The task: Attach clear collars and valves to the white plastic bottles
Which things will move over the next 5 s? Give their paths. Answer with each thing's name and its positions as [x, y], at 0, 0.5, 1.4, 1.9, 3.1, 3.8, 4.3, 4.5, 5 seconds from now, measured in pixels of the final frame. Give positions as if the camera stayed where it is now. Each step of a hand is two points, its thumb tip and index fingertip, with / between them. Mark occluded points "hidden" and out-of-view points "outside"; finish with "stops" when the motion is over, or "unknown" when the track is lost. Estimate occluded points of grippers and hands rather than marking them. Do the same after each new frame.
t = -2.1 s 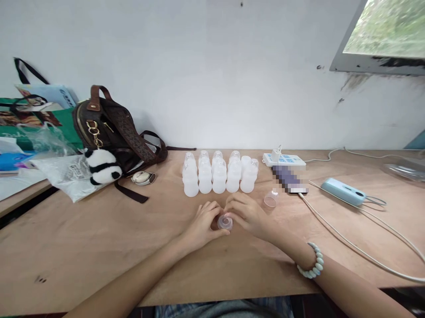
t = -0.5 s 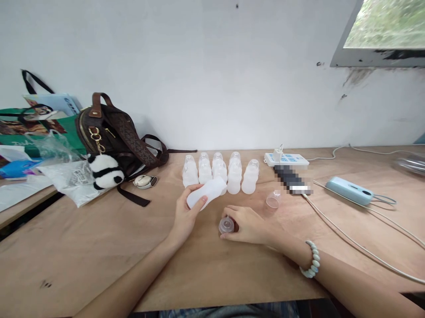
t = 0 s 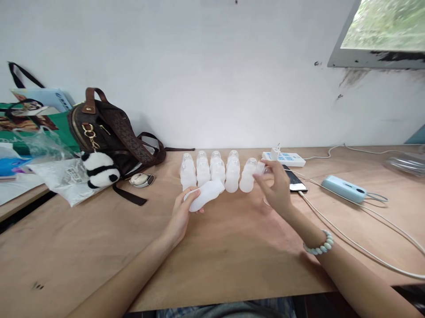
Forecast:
white plastic baby bottle: [207, 194] [206, 195] [212, 205] [215, 206] [215, 207] [216, 207] [213, 203] [208, 199] [213, 207]
clear collar with nipple: [260, 169] [278, 166] [234, 200] [237, 202] [235, 201] [237, 203] [234, 197] [229, 191] [235, 204]
clear dome cap: [270, 199] [270, 199] [270, 199] [270, 199] [270, 199] [258, 198] [250, 198] [247, 198] [242, 204]
left hand: [202, 190]/[206, 194] [202, 190]/[206, 194] [210, 197]/[213, 204] [217, 210]/[216, 202] [214, 198]/[215, 205] [217, 208]/[214, 202] [213, 202]/[211, 199] [209, 196]/[207, 196] [214, 206]/[212, 203]
right hand: [256, 174]/[260, 164] [272, 165]/[276, 166] [231, 206]/[226, 191] [233, 195]/[238, 210] [230, 211]/[232, 199] [241, 190]/[249, 198] unknown

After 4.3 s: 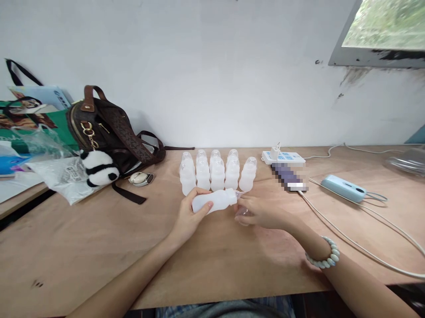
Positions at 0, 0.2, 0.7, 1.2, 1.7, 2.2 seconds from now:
white plastic baby bottle: [212, 201] [207, 197] [212, 206] [213, 206] [214, 208] [231, 217]
clear collar with nipple: [233, 196] [228, 189] [234, 203] [235, 203] [236, 204] [236, 200]
clear dome cap: [249, 196] [246, 196] [242, 202] [245, 203] [244, 203] [238, 195]
left hand: [212, 201]/[210, 198] [208, 195]/[206, 195] [213, 205]/[212, 202] [213, 204]/[213, 202] [214, 206]/[214, 203] [233, 226]/[235, 213]

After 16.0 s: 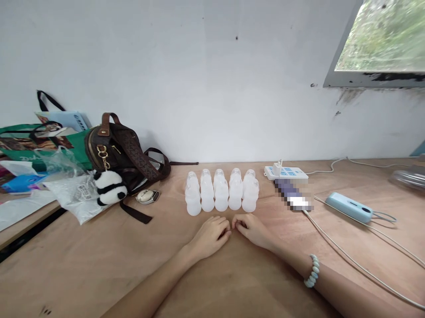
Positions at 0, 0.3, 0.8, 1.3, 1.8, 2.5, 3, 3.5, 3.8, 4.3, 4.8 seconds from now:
white plastic baby bottle: [193, 201] [193, 201] [193, 201] [187, 200] [228, 228] [220, 235] [222, 223] [226, 234] [221, 229] stops
clear collar with nipple: [192, 187] [192, 187] [192, 187] [184, 193] [240, 222] [230, 216] [230, 214] [241, 227] [235, 222] [235, 225] [234, 226]
clear dome cap: [192, 181] [192, 181] [192, 181] [182, 191] [244, 221] [266, 202] [268, 214] stops
left hand: [228, 232]/[227, 238] [225, 231]/[223, 236] [204, 204]/[189, 193] [196, 199]/[184, 191] [235, 239]/[233, 215] [231, 232]/[232, 227] [234, 232]/[229, 216] [238, 248]/[233, 226] [235, 244]/[233, 229] [226, 234]/[225, 223] [225, 234]/[226, 223]
right hand: [239, 226]/[233, 231] [237, 221]/[230, 226] [237, 223]/[231, 227] [236, 222]/[233, 227] [233, 223]/[236, 219] [264, 200]/[271, 203] [255, 196]/[259, 203] [233, 225]/[239, 229] [232, 235]/[228, 218] [230, 227]/[227, 217] [231, 226]/[228, 219]

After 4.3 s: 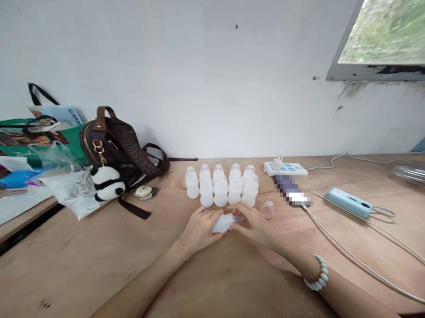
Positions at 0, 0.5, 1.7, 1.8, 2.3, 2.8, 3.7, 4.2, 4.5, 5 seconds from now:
white plastic baby bottle: [221, 224] [222, 226] [223, 223] [222, 220] [184, 191] [192, 195] stops
clear collar with nipple: [234, 220] [234, 221] [236, 219] [237, 216] [248, 206] [242, 212] [226, 221] [227, 223] [228, 226] [229, 226]
left hand: [225, 230]/[225, 219] [225, 229]/[225, 218] [227, 230]/[226, 216] [225, 226]/[225, 212] [191, 191]/[181, 184] [200, 195]/[186, 187] [229, 217]/[232, 225] [230, 223]/[233, 222] [228, 222]/[230, 223] [227, 220]/[231, 224]
right hand: [230, 222]/[227, 213] [230, 221]/[228, 215] [230, 223]/[228, 217] [231, 225]/[227, 212] [245, 213]/[246, 199] [240, 217]/[239, 203] [233, 226]/[224, 221] [231, 228]/[227, 225] [226, 237]/[223, 222] [226, 237]/[226, 221]

